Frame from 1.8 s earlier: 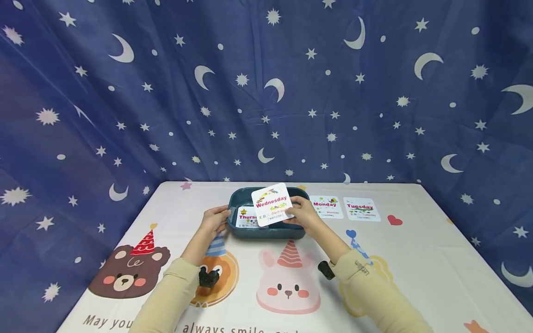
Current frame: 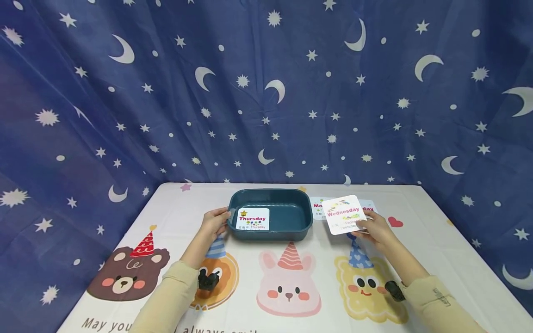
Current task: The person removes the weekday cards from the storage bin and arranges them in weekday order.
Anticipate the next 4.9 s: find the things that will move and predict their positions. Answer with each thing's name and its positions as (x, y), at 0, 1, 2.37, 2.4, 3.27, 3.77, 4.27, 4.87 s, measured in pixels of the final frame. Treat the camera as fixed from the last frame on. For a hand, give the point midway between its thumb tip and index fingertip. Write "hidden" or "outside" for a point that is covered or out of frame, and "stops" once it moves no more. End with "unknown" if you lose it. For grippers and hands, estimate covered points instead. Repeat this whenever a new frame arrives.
white Wednesday card: (344, 215) (388, 211) (395, 213) (395, 213) hidden hidden (394, 214) (397, 215)
right hand: (357, 217) (401, 217) (408, 218) (408, 219) unknown

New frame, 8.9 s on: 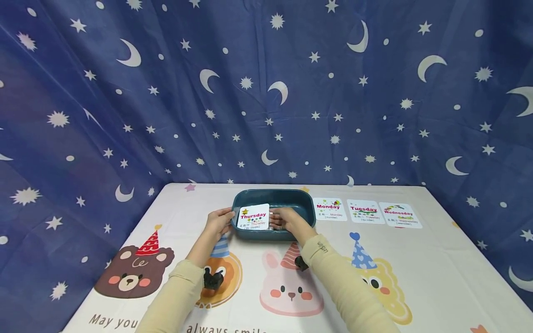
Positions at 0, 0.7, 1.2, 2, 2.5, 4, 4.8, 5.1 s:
white Thursday card: (254, 217) (256, 214) (256, 205) (266, 191) (278, 194) (337, 216) (340, 234) (338, 238)
right hand: (268, 211) (270, 211) (270, 204) (281, 195) (294, 196) (354, 212) (354, 228) (351, 230)

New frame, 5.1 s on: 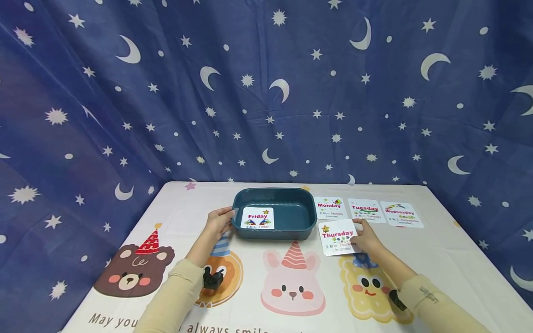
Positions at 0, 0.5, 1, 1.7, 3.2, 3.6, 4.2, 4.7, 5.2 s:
right hand: (352, 230) (350, 233) (347, 235) (348, 237) (346, 218) (338, 211) (315, 203) (297, 202) (287, 206)

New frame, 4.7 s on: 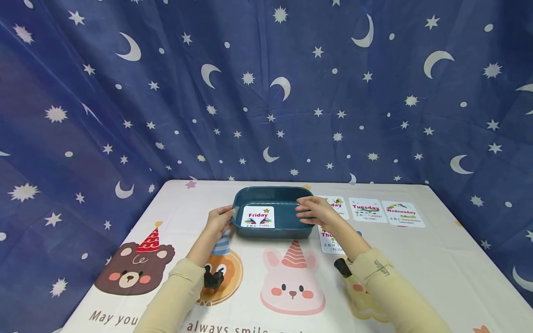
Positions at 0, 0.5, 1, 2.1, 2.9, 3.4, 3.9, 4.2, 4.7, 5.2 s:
white Friday card: (257, 216) (257, 216) (257, 216) (255, 217) (257, 214) (264, 212) (271, 208) (276, 206) (282, 210) (293, 216)
right hand: (298, 201) (288, 205) (281, 206) (271, 211) (270, 215) (276, 212) (284, 206) (289, 205) (294, 206) (305, 211)

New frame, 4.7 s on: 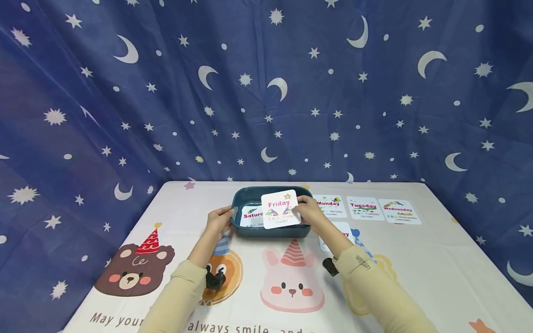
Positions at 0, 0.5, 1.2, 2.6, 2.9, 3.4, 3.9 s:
white Friday card: (281, 209) (292, 215) (320, 226) (379, 235) (380, 235) (377, 237) (374, 238)
right hand: (292, 205) (303, 210) (330, 220) (390, 229) (391, 231) (387, 233) (385, 235)

